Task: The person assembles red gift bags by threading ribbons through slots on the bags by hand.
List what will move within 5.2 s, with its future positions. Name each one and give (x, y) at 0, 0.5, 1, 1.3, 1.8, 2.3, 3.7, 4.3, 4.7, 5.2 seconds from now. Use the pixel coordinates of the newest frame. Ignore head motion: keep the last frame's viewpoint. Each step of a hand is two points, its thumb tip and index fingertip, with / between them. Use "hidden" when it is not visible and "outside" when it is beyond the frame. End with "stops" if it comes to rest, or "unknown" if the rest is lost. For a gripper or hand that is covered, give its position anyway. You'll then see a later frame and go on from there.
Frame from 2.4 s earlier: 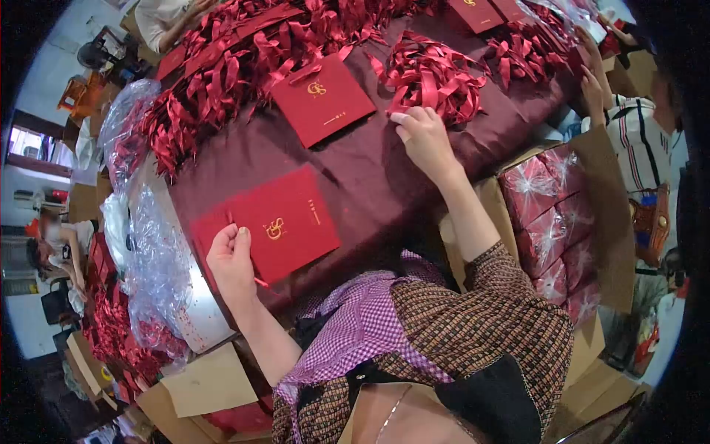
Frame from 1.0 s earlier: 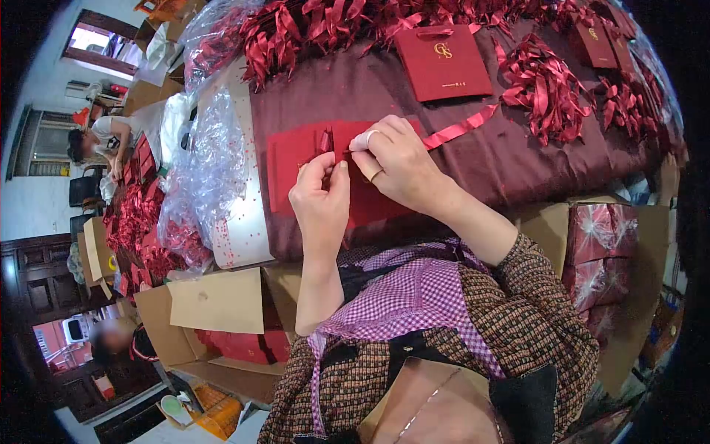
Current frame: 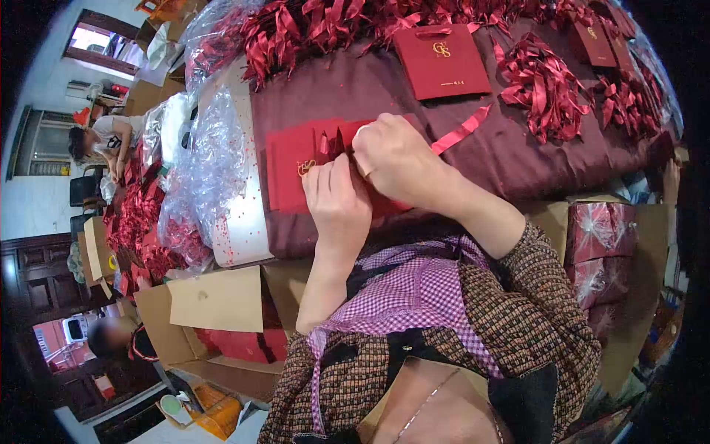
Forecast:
red gift bag with gold logo: (379, 178) (382, 182) (383, 189) (390, 192) (387, 193) (391, 180) (370, 151) stops
red satin ribbon: (455, 134) (456, 132) (457, 133) (466, 128) (335, 192) (378, 146) (363, 127) (364, 130) (361, 126) (358, 128)
left hand: (349, 169)/(344, 154) (349, 171)/(344, 155) (343, 169)/(345, 154) (348, 174)/(350, 165) (277, 163)/(270, 152) (347, 182)/(339, 178) (332, 179)/(332, 163) (337, 184)/(335, 166) (340, 183)/(340, 170) (341, 187)/(341, 175)
right hand: (364, 153)/(368, 150) (363, 158)/(366, 150) (368, 164)/(372, 161) (364, 158)/(348, 150) (377, 143)/(375, 143) (388, 117)/(377, 104) (372, 185)/(370, 175) (361, 178)/(365, 172) (359, 179)/(361, 175) (361, 185)/(370, 178)

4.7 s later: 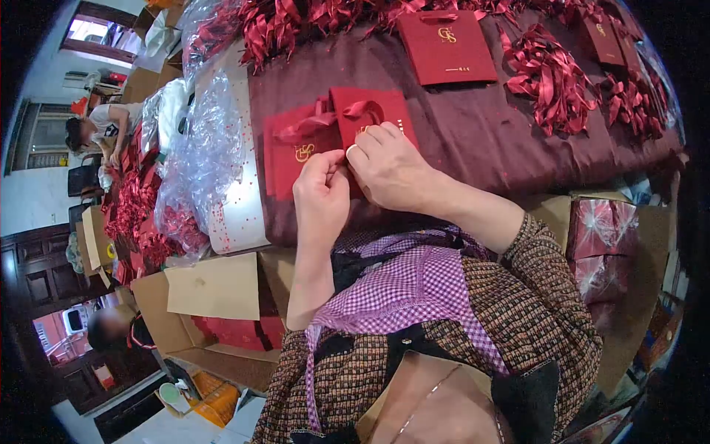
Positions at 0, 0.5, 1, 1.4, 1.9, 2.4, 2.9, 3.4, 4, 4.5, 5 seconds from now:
red gift bag with gold logo: (372, 133) (369, 138) (399, 194) (411, 213) (393, 181) (389, 87) (439, 43) (445, 39) stops
red satin ribbon: (362, 110) (359, 112) (372, 189) (324, 186) (343, 144) (377, 47) (436, 10) stops
red gift bag with gold logo: (305, 144) (305, 144) (305, 144) (305, 144) (305, 144) (305, 144) (305, 144) (305, 144) (305, 144) (338, 154) (343, 151)
red satin ribbon: hidden hidden hidden hidden hidden hidden hidden (522, 86) (515, 87) (466, 120) (474, 124)
left hand: (340, 168)/(339, 154) (340, 172)/(341, 160) (349, 191)/(348, 190) (269, 174)/(272, 177) (347, 170)/(353, 152) (308, 146)/(342, 140) (289, 390)/(331, 372) (282, 385)/(322, 366) (273, 206)/(282, 197) (289, 151)/(286, 148) (305, 136)/(296, 125)
right hand: (359, 165)/(361, 161) (362, 171)/(371, 163) (368, 183)/(364, 172) (386, 193)/(389, 189) (370, 139)/(375, 133) (444, 112)/(405, 82) (447, 88)/(439, 40) (550, 104)/(540, 89) (465, 123)/(469, 117) (383, 158)/(378, 150) (383, 158)/(378, 153)

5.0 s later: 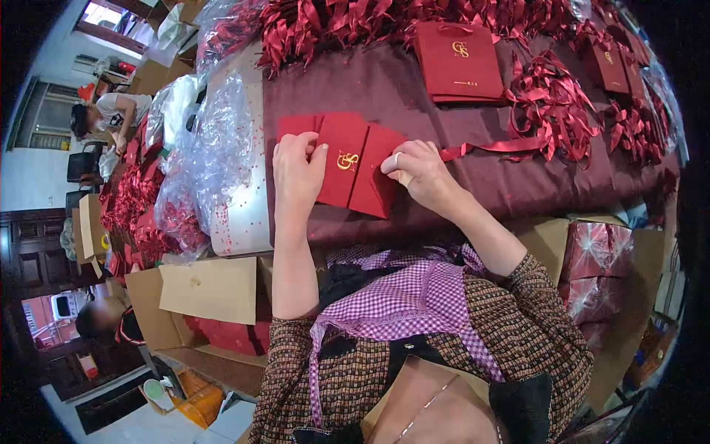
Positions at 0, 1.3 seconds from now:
red gift bag with gold logo: (356, 164) (359, 195)
red satin ribbon: (484, 147) (463, 162)
left hand: (319, 146)/(311, 134) (332, 167)/(328, 154)
right hand: (394, 174)/(390, 168) (349, 163)/(352, 158)

